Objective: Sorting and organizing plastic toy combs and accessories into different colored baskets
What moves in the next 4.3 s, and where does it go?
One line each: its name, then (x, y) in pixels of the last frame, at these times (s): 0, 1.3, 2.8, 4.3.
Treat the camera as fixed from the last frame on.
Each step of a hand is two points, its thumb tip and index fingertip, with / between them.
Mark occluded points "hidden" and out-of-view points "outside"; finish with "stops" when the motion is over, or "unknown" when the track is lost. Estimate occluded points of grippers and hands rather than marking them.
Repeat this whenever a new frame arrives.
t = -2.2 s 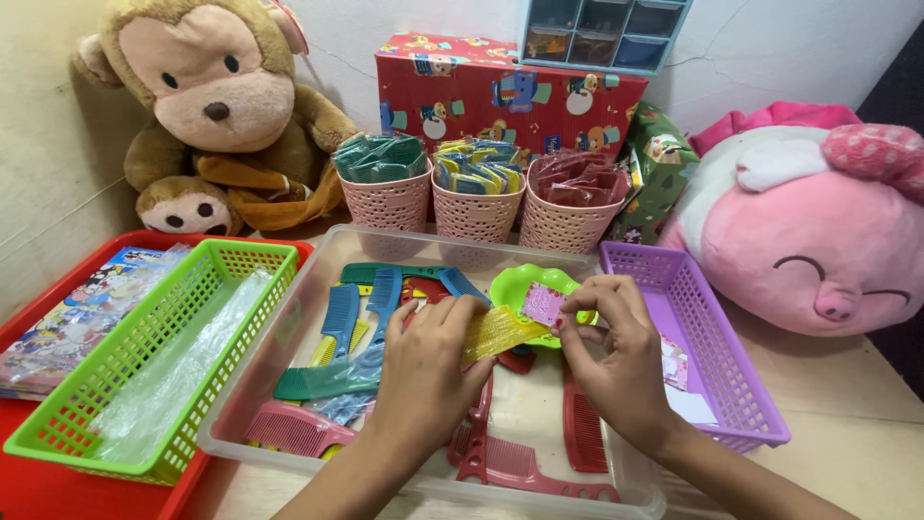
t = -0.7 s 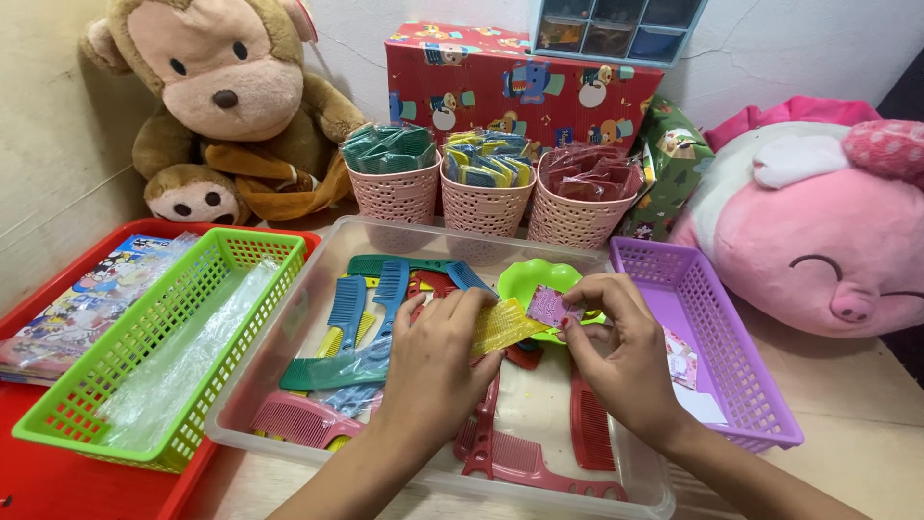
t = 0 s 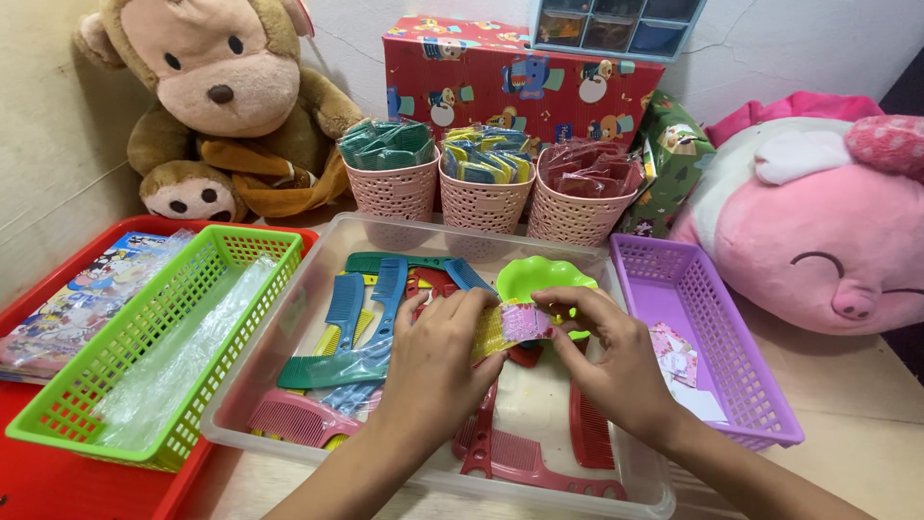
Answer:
yellow plastic comb: (505, 328) (526, 336) (518, 339) (491, 308)
small pink patterned card: (524, 322) (512, 337) (507, 339) hidden
clear plastic sleeve: (407, 354) (413, 352) (417, 355) (481, 310)
left hand: (501, 356)/(495, 314) (507, 357)/(503, 322) (503, 361)/(505, 323) (496, 325)/(489, 280)
right hand: (548, 328)/(534, 298) (559, 340)/(563, 276) (563, 335)/(560, 272) (554, 339)/(546, 254)

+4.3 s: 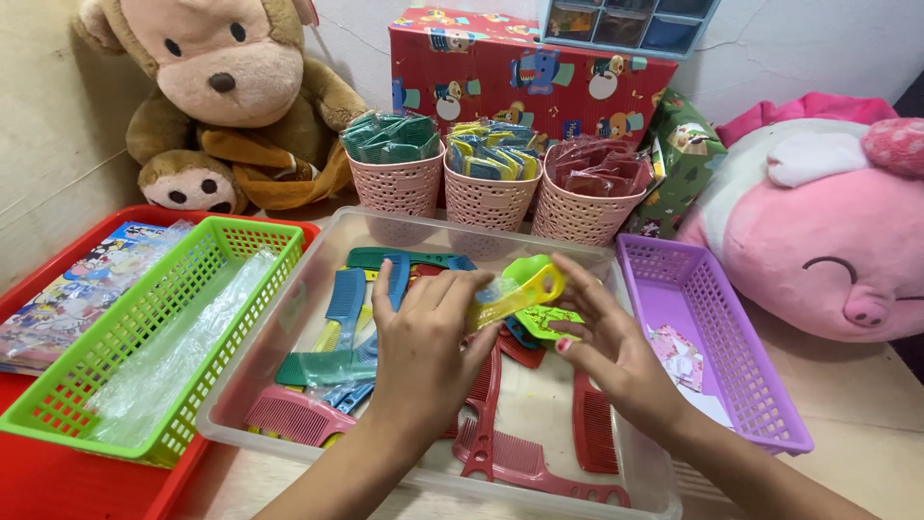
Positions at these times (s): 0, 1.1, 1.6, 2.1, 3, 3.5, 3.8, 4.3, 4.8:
yellow plastic comb: (494, 309) (530, 336) (526, 333) (531, 350) (527, 348) (539, 360) (544, 372) (549, 378) (538, 368)
small pink patterned card: hidden hidden (518, 356) (517, 388) (520, 384) (527, 400) (532, 414) (536, 416) hidden
clear plastic sleeve: (484, 311) (530, 333) (526, 327) (531, 344) (527, 344) (536, 359) (541, 369) (546, 378) (538, 368)
left hand: (499, 326)/(493, 279) (528, 343)/(525, 285) (517, 321)/(508, 315) (517, 337)/(516, 309) (518, 340)/(518, 328) (529, 330)/(526, 326) (528, 330)/(526, 330) (546, 329)/(538, 337) (543, 339)/(549, 326)
right hand: (558, 342)/(551, 255) (583, 314)/(561, 315) (555, 305)/(547, 295) (534, 326)/(521, 305) (539, 329)/(525, 297) (568, 322)/(560, 319) (571, 326)/(563, 331) (569, 328)/(552, 330) (566, 327)/(560, 315)

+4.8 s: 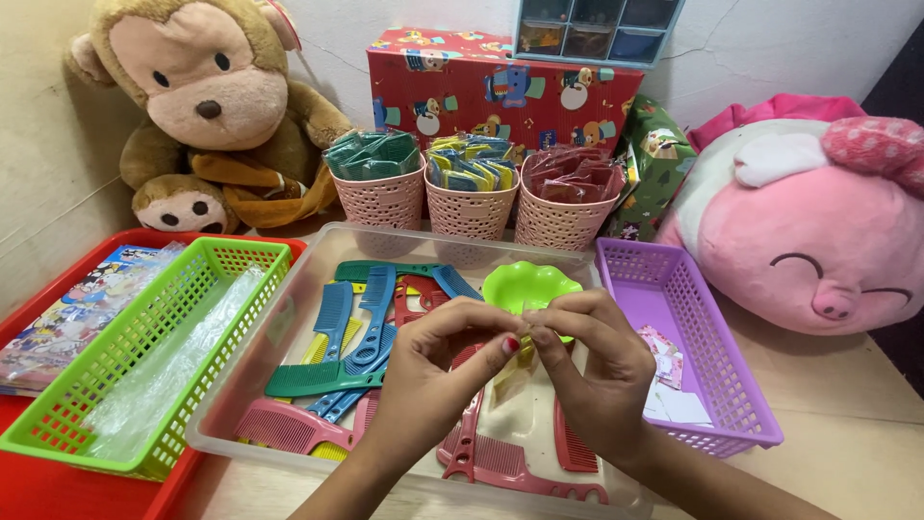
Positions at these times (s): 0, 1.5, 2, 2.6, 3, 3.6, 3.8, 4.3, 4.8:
yellow plastic comb: (513, 370) (428, 368) (430, 370) (425, 370) (425, 366) (426, 359) (434, 372) (399, 377) (415, 371)
clear plastic sleeve: (513, 370) (431, 368) (433, 370) (430, 370) (432, 364) (434, 354) (434, 372) (399, 377) (415, 371)
left hand: (516, 341)/(521, 329) (460, 360)/(461, 370) (465, 364)/(469, 376) (466, 379)/(468, 381) (481, 360)/(468, 364) (456, 350)/(454, 354) (471, 369)/(474, 377) (487, 380)/(483, 367) (492, 364)/(491, 359)
right hand: (538, 330)/(532, 318) (485, 386)/(462, 350) (483, 378)/(474, 359) (488, 360)/(484, 364) (495, 355)/(505, 375) (502, 344)/(481, 325) (493, 364)/(475, 352) (501, 364)/(504, 368) (513, 352)/(549, 365)

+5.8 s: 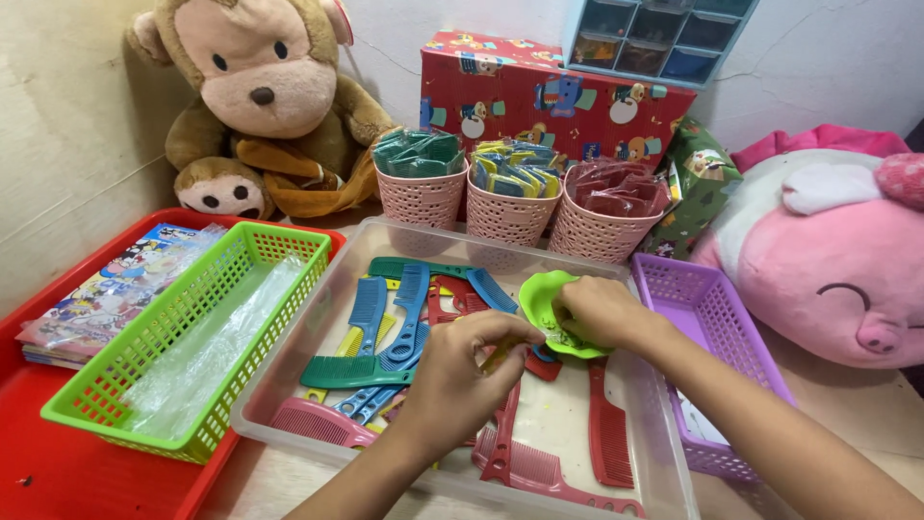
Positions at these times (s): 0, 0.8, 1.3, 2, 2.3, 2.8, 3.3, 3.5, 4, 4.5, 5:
yellow plastic comb: (488, 361) (488, 358) (468, 348) (476, 354) (482, 353) (474, 353) (414, 359) (410, 356) (409, 354) (435, 364) (489, 357)
clear plastic sleeve: (488, 361) (488, 358) (468, 348) (476, 354) (486, 351) (477, 353) (414, 359) (410, 356) (409, 354) (435, 364) (489, 357)
small gold twist tie: hidden (566, 297) (521, 331) (529, 333) (538, 336) (534, 336) hidden hidden hidden hidden hidden
left hand: (524, 348)/(545, 341) (529, 349)/(547, 340) (512, 332)/(523, 300) (527, 340)/(523, 318) (534, 343)/(516, 305) (532, 337)/(534, 332) (538, 340)/(533, 329) (544, 345)/(536, 342) (543, 343)/(536, 342) (534, 333)/(532, 335) (535, 343)/(535, 342)
right hand: (570, 317)/(570, 323) (575, 296)/(564, 297) (534, 340)/(528, 340) (529, 338)/(529, 330) (536, 335)/(541, 333) (534, 331)/(539, 330) (536, 329)/(544, 365) (539, 334)/(554, 367) (530, 333)/(538, 350) (536, 329)/(528, 329) (554, 331)/(552, 344)

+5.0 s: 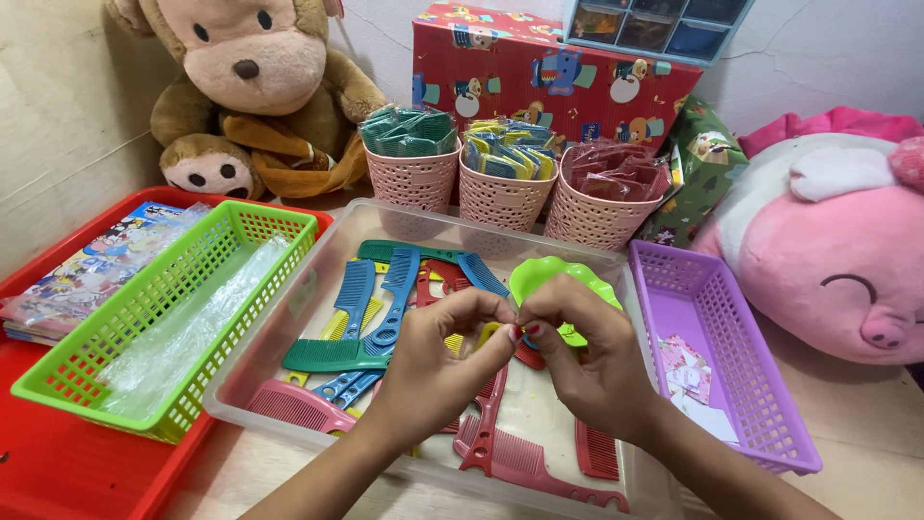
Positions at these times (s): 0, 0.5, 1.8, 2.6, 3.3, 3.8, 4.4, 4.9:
yellow plastic comb: (462, 344) (462, 400) (455, 380) (399, 361) (472, 376) (459, 321) (631, 203) (522, 102)
small pink patterned card: hidden hidden hidden hidden hidden (485, 373) (691, 171) (551, 59)
clear plastic sleeve: (462, 344) (462, 400) (455, 380) (399, 361) (472, 376) (459, 321) (631, 203) (526, 102)
small gold twist tie: hidden hidden hidden (541, 349) (456, 288) (409, 253) (520, 261) (501, 172)
left hand: (511, 330)/(511, 329) (524, 369)/(538, 368) (504, 355)/(517, 360) (531, 361)/(533, 359) (538, 372)/(535, 368) (407, 259)/(401, 260) (519, 387)/(517, 333) (501, 376)/(504, 323)
right hand: (529, 318)/(527, 331) (536, 363)/(524, 365) (526, 363)/(539, 359) (552, 350)/(548, 355) (554, 363)/(522, 359) (498, 369)/(496, 367) (682, 175)/(695, 172) (538, 65)/(538, 49)

